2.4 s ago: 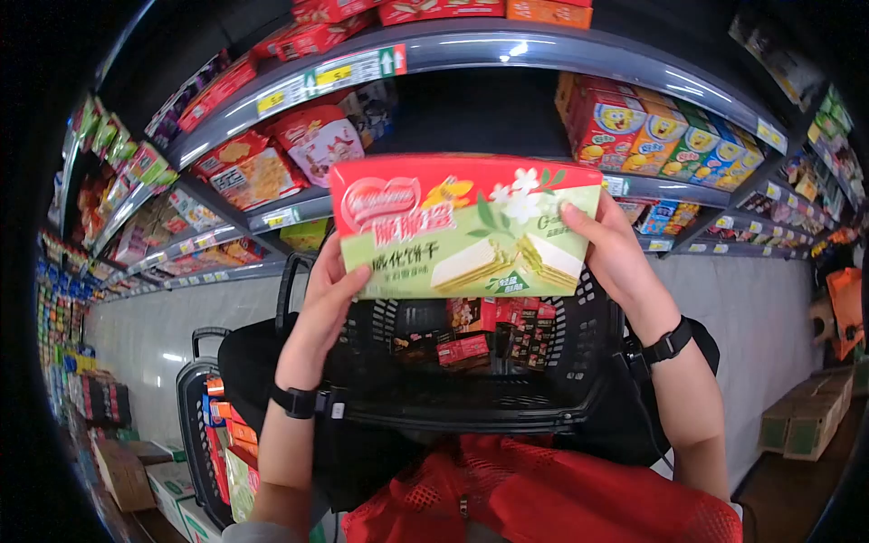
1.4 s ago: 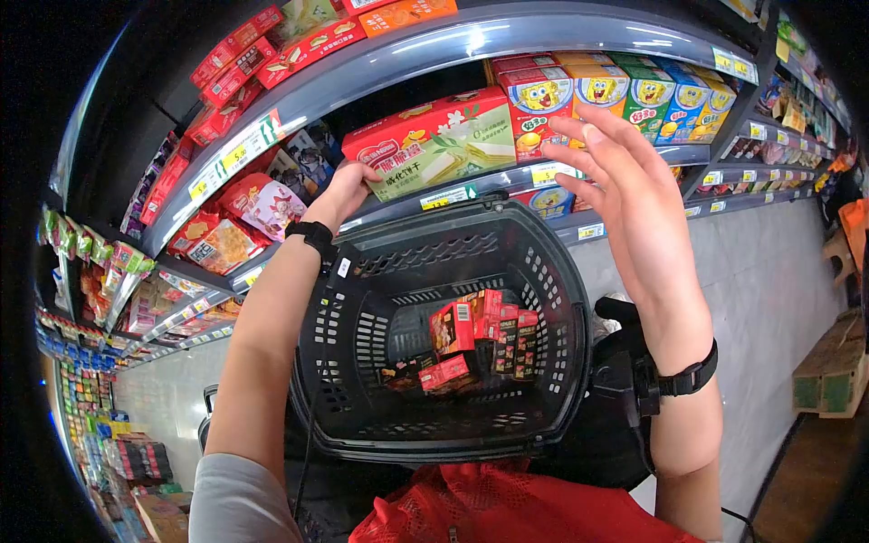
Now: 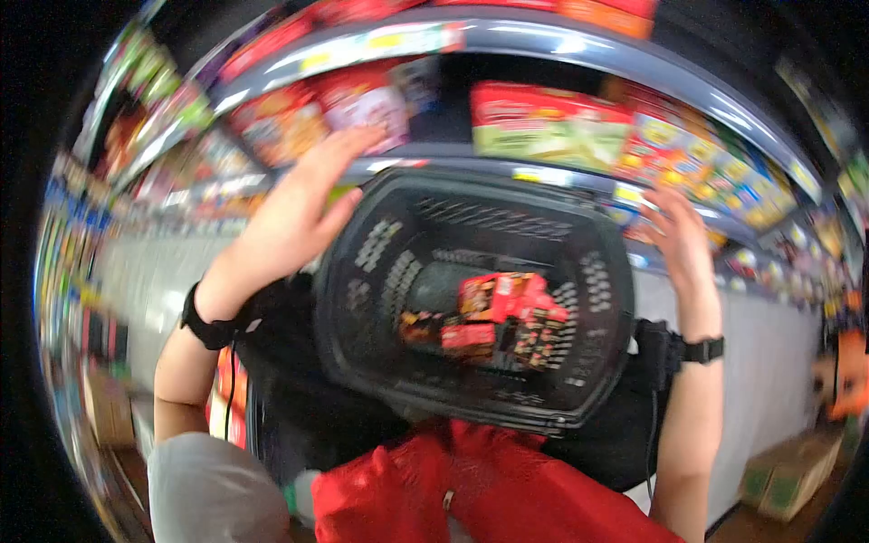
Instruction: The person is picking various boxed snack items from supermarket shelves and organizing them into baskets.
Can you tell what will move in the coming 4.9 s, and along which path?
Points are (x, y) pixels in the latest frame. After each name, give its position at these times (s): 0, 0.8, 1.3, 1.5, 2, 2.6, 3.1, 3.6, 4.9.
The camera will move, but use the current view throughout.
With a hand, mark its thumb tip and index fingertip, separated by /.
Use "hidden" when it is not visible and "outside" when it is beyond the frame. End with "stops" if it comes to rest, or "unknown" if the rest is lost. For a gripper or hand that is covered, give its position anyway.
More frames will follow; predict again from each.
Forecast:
red and green wafer box: hidden (231, 438) (148, 402) (171, 349) (529, 170) (594, 116) (581, 116) (575, 102) (587, 100)
left hand: (352, 187)/(381, 130) (237, 449)/(229, 433) (172, 405)/(161, 398) (205, 368)/(206, 369) (449, 182)/(398, 106) (548, 102)/(546, 48) (542, 113)/(559, 73) (530, 97)/(544, 54) (561, 98)/(574, 59)
right hand: (668, 195)/(658, 185) (441, 249)/(435, 242) (475, 253)/(475, 246) (404, 305)/(399, 280) (601, 177)/(608, 133) (632, 132)/(637, 109) (633, 147)/(656, 126) (632, 178)/(645, 156) (637, 216)/(645, 191)

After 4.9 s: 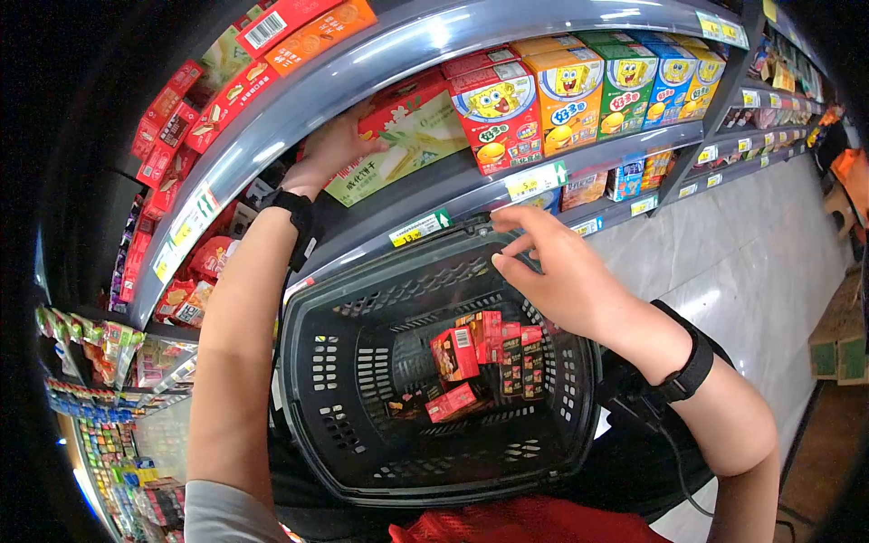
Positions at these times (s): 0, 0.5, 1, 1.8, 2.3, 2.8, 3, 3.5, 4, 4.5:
left hand: (384, 146)/(373, 92) (384, 145)/(374, 88) (362, 147)/(351, 94) (365, 142)/(352, 96) (363, 136)/(349, 94) (368, 118)/(362, 94) (369, 116)/(364, 93) (223, 391)/(231, 367) outside/(283, 539) outside/(267, 535)
right hand: (500, 260)/(500, 216) (484, 270)/(489, 233) (483, 267)/(487, 232) (487, 271)/(489, 239) (487, 273)/(491, 241) (478, 274)/(480, 245) (474, 275)/(476, 246) (495, 284)/(483, 260) (458, 315)/(441, 297) (381, 355)/(361, 341)

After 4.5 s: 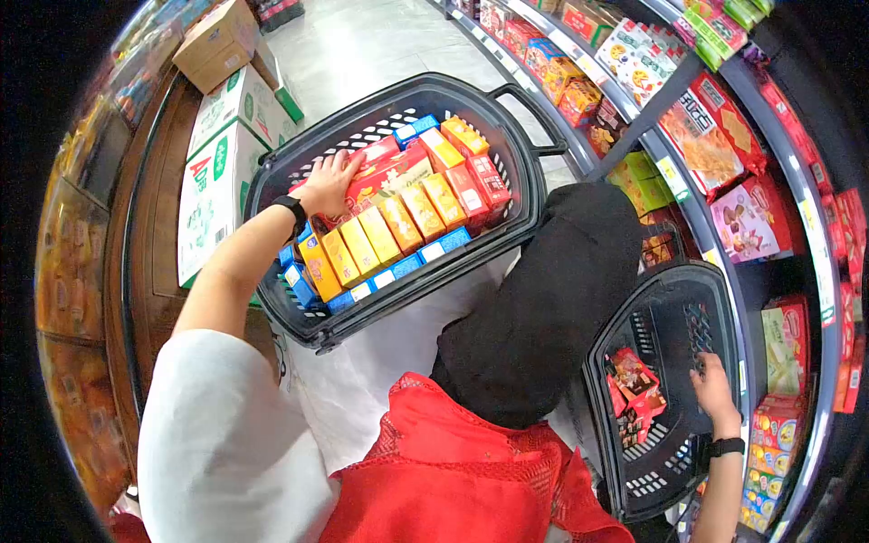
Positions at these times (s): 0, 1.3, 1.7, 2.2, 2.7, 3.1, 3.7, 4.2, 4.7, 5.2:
red and green wafer box: (364, 160) (755, 391) (742, 383) (788, 394) (793, 384) (792, 389) (808, 426) stops
red and green wafer box: (387, 179) (766, 404) (732, 417) (699, 407) (706, 421) (706, 424) (728, 437) (784, 374) (778, 379) (772, 371)
left hand: (350, 212)/(364, 150) (788, 401)/(785, 364) (751, 352)/(741, 354) (773, 372)/(791, 365) (788, 372)/(803, 371) (792, 374)/(806, 371) (757, 394)/(757, 376) (786, 377)/(809, 366) (783, 384)/(800, 388) (785, 375)/(799, 376)
right hand: (695, 374)/(702, 355) (771, 448)/(768, 422) (757, 442)/(746, 426) (723, 435)/(712, 423) (724, 450)/(718, 435) (721, 453)/(711, 440) (736, 466)/(737, 453) (724, 446)/(720, 434) (733, 462)/(736, 444) (728, 453)/(731, 436)

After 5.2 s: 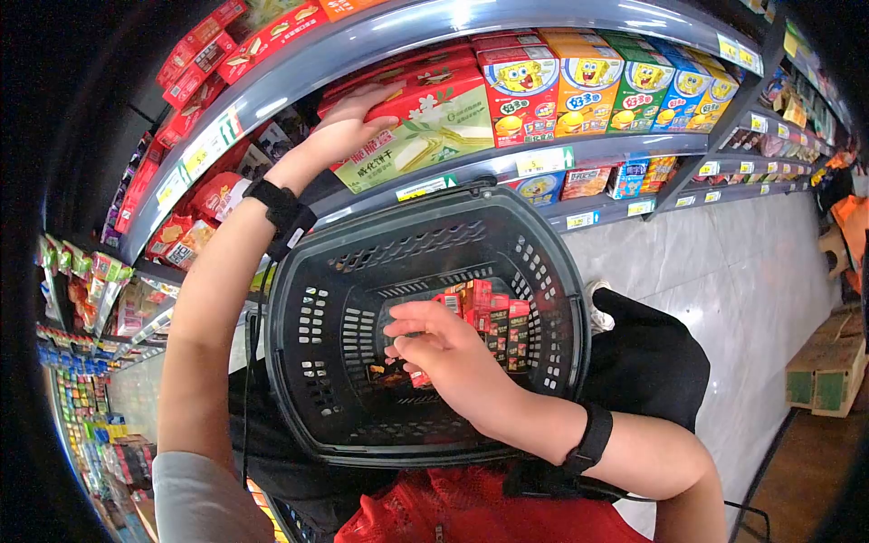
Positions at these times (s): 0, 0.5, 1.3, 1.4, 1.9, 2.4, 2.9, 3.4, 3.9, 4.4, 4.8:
red-orange chocolate wafer box: hidden hidden hidden hidden (251, 456) (251, 456) (247, 456) (218, 477) (197, 529) (226, 513) (231, 503)
left hand: (394, 122)/(403, 83) (396, 118)/(403, 77) (260, 284)/(257, 266) (238, 284)/(233, 265) (214, 293)/(216, 286) (160, 337)/(159, 328) (258, 470)/(235, 456) (203, 486)/(204, 470) (176, 534)/(172, 498) (230, 503)/(208, 492) (286, 507)/(252, 495)
right hand: (399, 341)/(393, 314) (407, 336)/(395, 317) (452, 311)/(453, 289) (454, 325)/(458, 301) (395, 381)/(384, 368) (415, 364)/(396, 350) (423, 337)/(405, 314) (443, 321)/(433, 299) (426, 308)/(423, 287) (440, 299)/(434, 278) (420, 311)/(415, 291)

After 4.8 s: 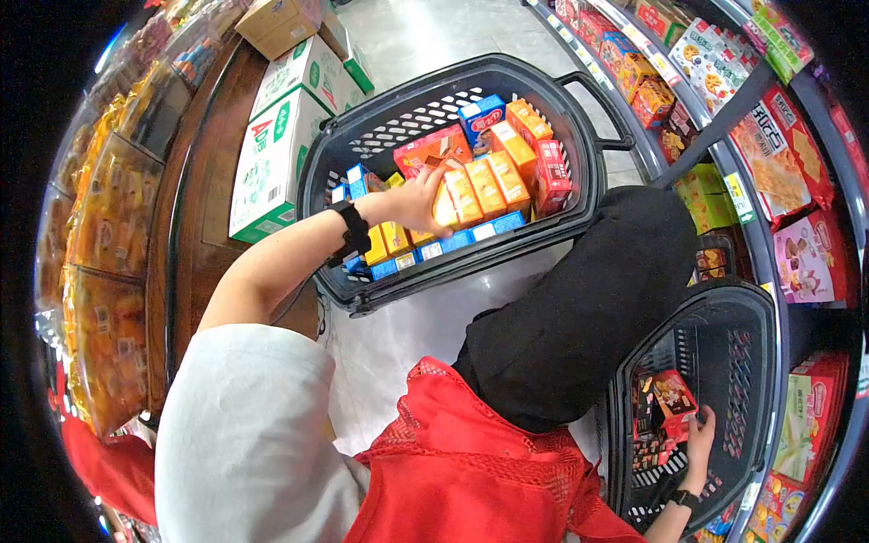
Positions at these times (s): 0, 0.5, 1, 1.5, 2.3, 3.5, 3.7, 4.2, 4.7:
yellow cartoon hero cookie box: (373, 246) (373, 246) (373, 246) (373, 246) (366, 173) (768, 379) (772, 376) (765, 371) (743, 403)
light yellow snack box: (441, 206) (418, 182) (426, 179) (426, 179) (426, 179) hidden hidden hidden hidden
light yellow snack box: (395, 238) (395, 238) (397, 193) (387, 183) hidden hidden hidden hidden hidden
left hand: (445, 233)/(442, 167) (410, 199)/(416, 159) (400, 168)/(377, 144) (376, 185)/(361, 174) (328, 163)/(333, 134) (800, 332)/(799, 297) (795, 387)/(783, 364) (771, 416)/(779, 375) (736, 445)/(745, 418)
right hand: (693, 416)/(704, 406) (693, 429)/(704, 419) (695, 427)/(707, 416) (694, 429)/(706, 417) (715, 412)/(728, 401) (753, 463)/(752, 428) (755, 461)/(758, 427) (753, 453)/(764, 422) (765, 446)/(766, 420)

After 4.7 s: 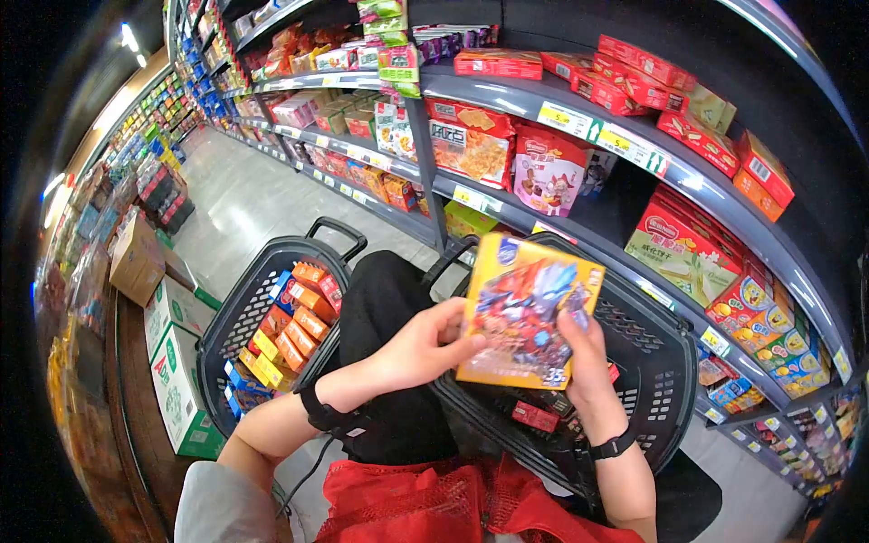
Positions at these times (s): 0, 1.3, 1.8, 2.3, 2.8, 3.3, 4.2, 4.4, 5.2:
red-orange chocolate wafer box: (331, 291) (331, 291) (331, 291) (334, 313) (250, 301) (250, 332) stops
yellow cartoon hero cookie box: (530, 312) (530, 304) (519, 315) (576, 333) (589, 342) (593, 354) (550, 315) (548, 323) (574, 333)
orange snack box: hidden (305, 319) (284, 319) hidden hidden hidden hidden hidden hidden
orange snack box with barcode: (310, 300) (310, 300) (310, 300) (310, 300) (310, 300) (310, 300) (259, 315) (250, 315) (262, 364)
orange biscuit box: (310, 276) (310, 276) (310, 276) (310, 276) (310, 276) (310, 276) (237, 301) (223, 321) (232, 345)
left hand: (486, 339)/(491, 319) (285, 334)/(277, 310) (283, 356)/(289, 335) (323, 306)/(334, 295) (234, 315)/(236, 300) (240, 309)/(233, 284) (214, 312)/(236, 308) (216, 342)/(237, 329) (210, 350)/(202, 346)
right hand: (558, 313)/(550, 299) (546, 284)/(560, 270) (537, 297)/(552, 279) (599, 320)/(606, 306) (614, 335)/(613, 325) (617, 346)/(619, 338) (570, 302)/(573, 294) (569, 310)/(572, 300) (597, 322)/(593, 320)

